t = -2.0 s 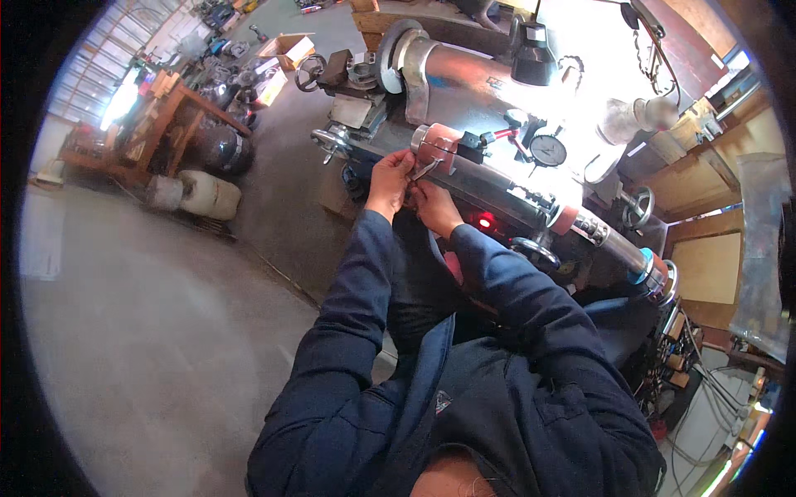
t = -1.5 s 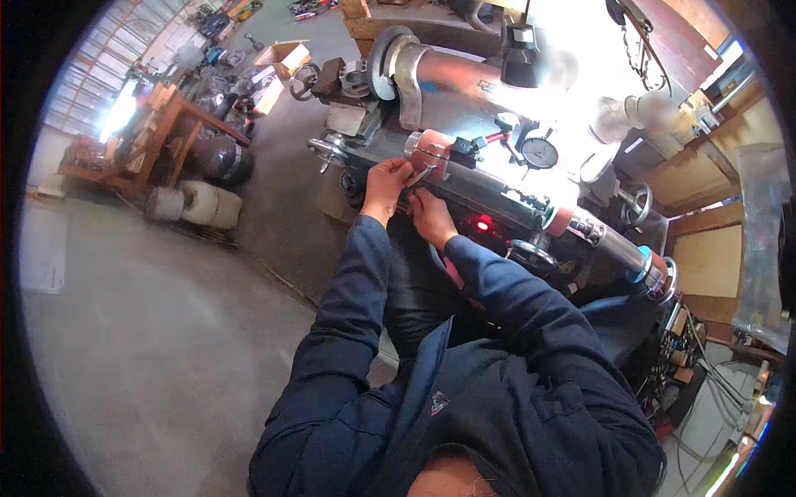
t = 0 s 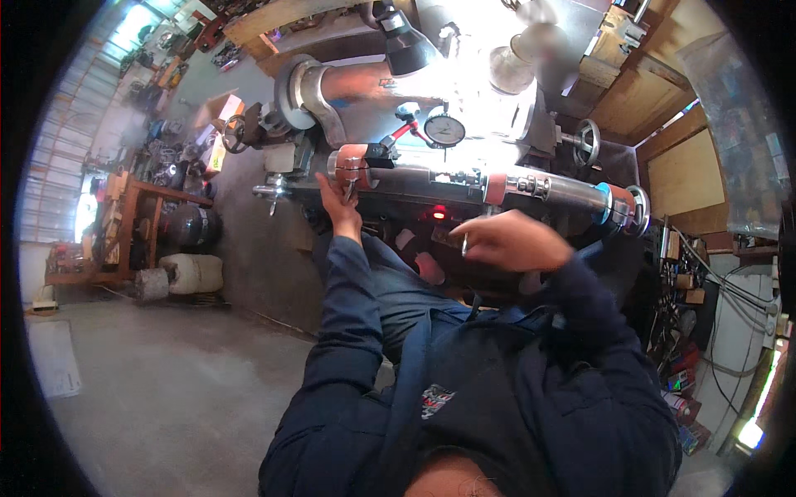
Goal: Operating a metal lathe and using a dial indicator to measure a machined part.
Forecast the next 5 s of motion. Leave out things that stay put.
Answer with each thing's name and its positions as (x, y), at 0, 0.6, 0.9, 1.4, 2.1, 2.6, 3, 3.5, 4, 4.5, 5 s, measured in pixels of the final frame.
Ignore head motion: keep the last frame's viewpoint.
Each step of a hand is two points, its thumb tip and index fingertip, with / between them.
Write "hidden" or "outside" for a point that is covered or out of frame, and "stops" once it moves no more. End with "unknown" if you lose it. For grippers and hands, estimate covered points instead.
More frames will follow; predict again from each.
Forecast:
left hand: (320, 177)/(341, 178) (322, 158)/(338, 153) (330, 159)/(343, 150) (325, 145)/(350, 144) (320, 152)/(340, 149) (316, 152)/(338, 146) (346, 181)/(347, 181) (315, 168)/(339, 156) (333, 174)/(350, 170) (410, 186)/(411, 182) (433, 182)/(430, 164)
right hand: (480, 249)/(466, 232) (600, 175)/(599, 169) (600, 177)/(599, 171) (602, 176)/(600, 171) (610, 169)/(609, 160) (360, 219)/(360, 208) (355, 214)/(357, 204) (570, 182)/(566, 166) (624, 173)/(625, 165) (462, 184)/(473, 169) (456, 184)/(470, 165)

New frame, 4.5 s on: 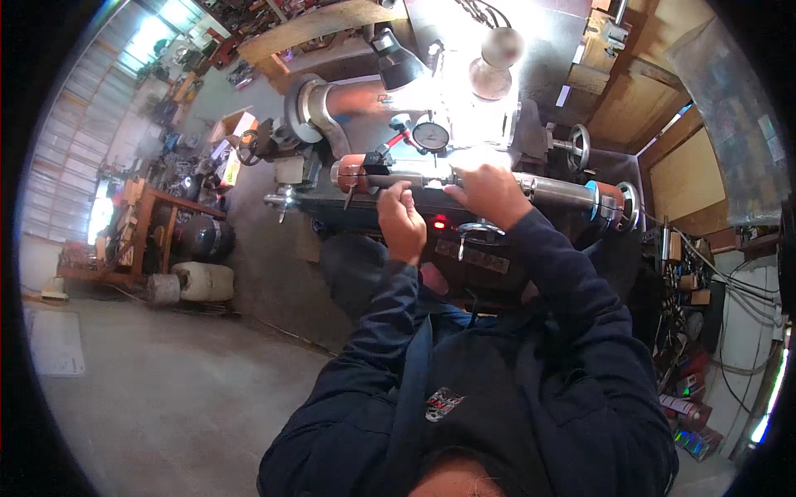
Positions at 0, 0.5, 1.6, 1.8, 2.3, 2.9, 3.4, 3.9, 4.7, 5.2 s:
left hand: (405, 192)/(407, 188) (429, 189)/(425, 172) (370, 183)/(358, 176) (331, 163)/(337, 157) (341, 160)/(360, 171) (331, 162)/(344, 161) (334, 159)/(349, 161) (340, 156)/(360, 163) (315, 158)/(320, 166) (334, 157)/(351, 162)
right hand: (453, 188)/(463, 174) (449, 190)/(463, 173) (473, 183)/(481, 149) (601, 175)/(609, 158) (631, 224)/(628, 217) (644, 209)/(642, 211) (631, 187)/(630, 188) (627, 223)/(624, 219) (641, 200)/(645, 196) (466, 186)/(474, 169)

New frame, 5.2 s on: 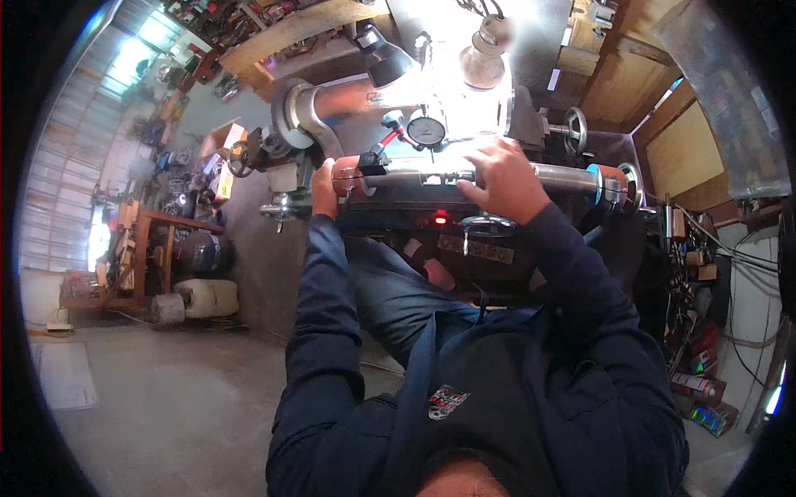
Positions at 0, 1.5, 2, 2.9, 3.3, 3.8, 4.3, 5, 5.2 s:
thin metal rod tool: hidden (377, 210) (362, 213) hidden hidden hidden (379, 256) (457, 228) (458, 228)
left hand: (327, 161)/(345, 164) (333, 157)/(346, 170) (329, 159)/(343, 183) (324, 183)/(353, 179) (321, 180)/(353, 178) (353, 203)/(361, 212) (354, 215)/(359, 220) (439, 181)/(443, 184) (440, 181)/(443, 184)
right hand: (466, 180)/(473, 161) (383, 225)/(390, 226) (364, 223)/(362, 218) (352, 214)/(351, 212) (355, 223)/(356, 217) (654, 175)/(652, 165) (652, 189)/(646, 187) (626, 185)/(618, 182) (629, 201)/(623, 197)

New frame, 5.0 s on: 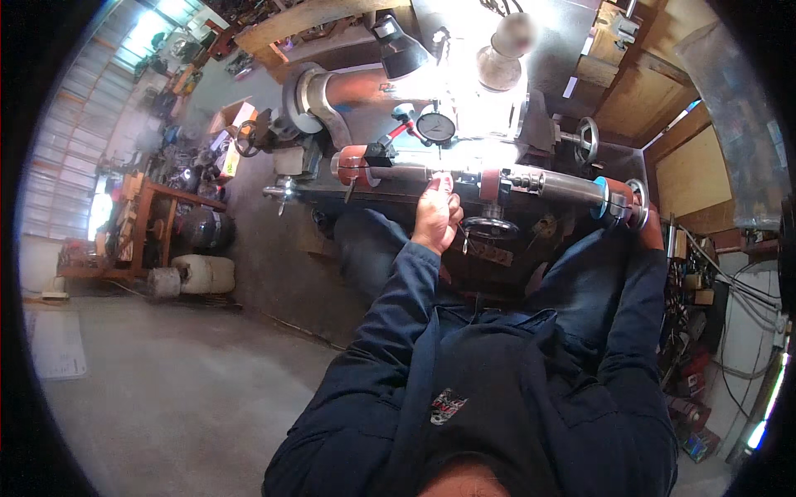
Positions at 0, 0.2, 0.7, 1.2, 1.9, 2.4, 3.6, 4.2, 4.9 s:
left hand: (445, 178)/(449, 181) (446, 178)/(448, 182) (444, 173)/(448, 177) (442, 171)/(447, 178) (439, 169)/(443, 178) (437, 170)/(441, 182) (432, 175)/(442, 181) (468, 185)/(478, 186) (448, 181)/(445, 174)
right hand: (632, 201)/(624, 196) (633, 216)/(628, 212) (658, 200)/(653, 201) (635, 199)/(631, 195) (653, 185)/(648, 188) (634, 217)/(629, 217) (639, 201)/(637, 199) (647, 291)/(651, 282) (672, 319)/(678, 326)

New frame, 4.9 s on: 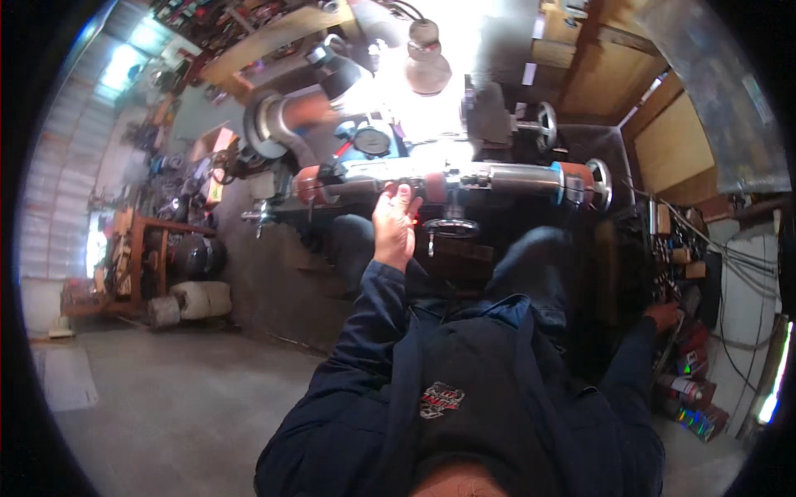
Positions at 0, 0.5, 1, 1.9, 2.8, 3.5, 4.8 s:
dark metal tapping block: hidden (464, 178) (370, 201) hidden hidden hidden hidden
left hand: (401, 188)/(401, 181) (412, 177)/(409, 177) (415, 186)/(415, 175) (401, 170)/(409, 175) (394, 186)/(394, 181) stops
right hand: (664, 297)/(671, 303) (462, 191)/(468, 163) (381, 203)/(371, 183) (614, 212)/(612, 209) (606, 170)/(601, 171) (614, 210)/(609, 211) (605, 192)/(600, 196)

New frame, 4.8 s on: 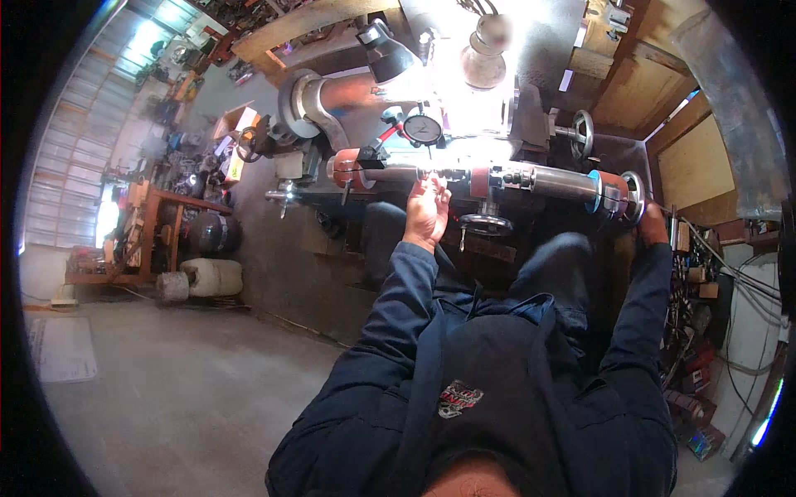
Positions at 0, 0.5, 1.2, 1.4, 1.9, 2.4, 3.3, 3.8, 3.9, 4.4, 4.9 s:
dark metal tapping block: hidden (639, 166) (427, 160) (416, 167) (437, 174) hidden hidden hidden hidden hidden hidden
left hand: (434, 179)/(432, 177) (451, 173)/(448, 170) (454, 174)/(452, 161) (453, 175)/(451, 159) (452, 176)/(450, 165) (450, 165)/(447, 166) (431, 177)/(434, 170) stops
right hand: (632, 205)/(627, 208) (637, 181)/(654, 151) (426, 175)/(421, 150) (417, 180)/(410, 155) (436, 180)/(436, 150) (652, 209)/(653, 203) (649, 174)/(644, 178) (632, 201)/(625, 199) (633, 209)/(626, 209) (654, 190)/(647, 191) (635, 183)/(627, 185)

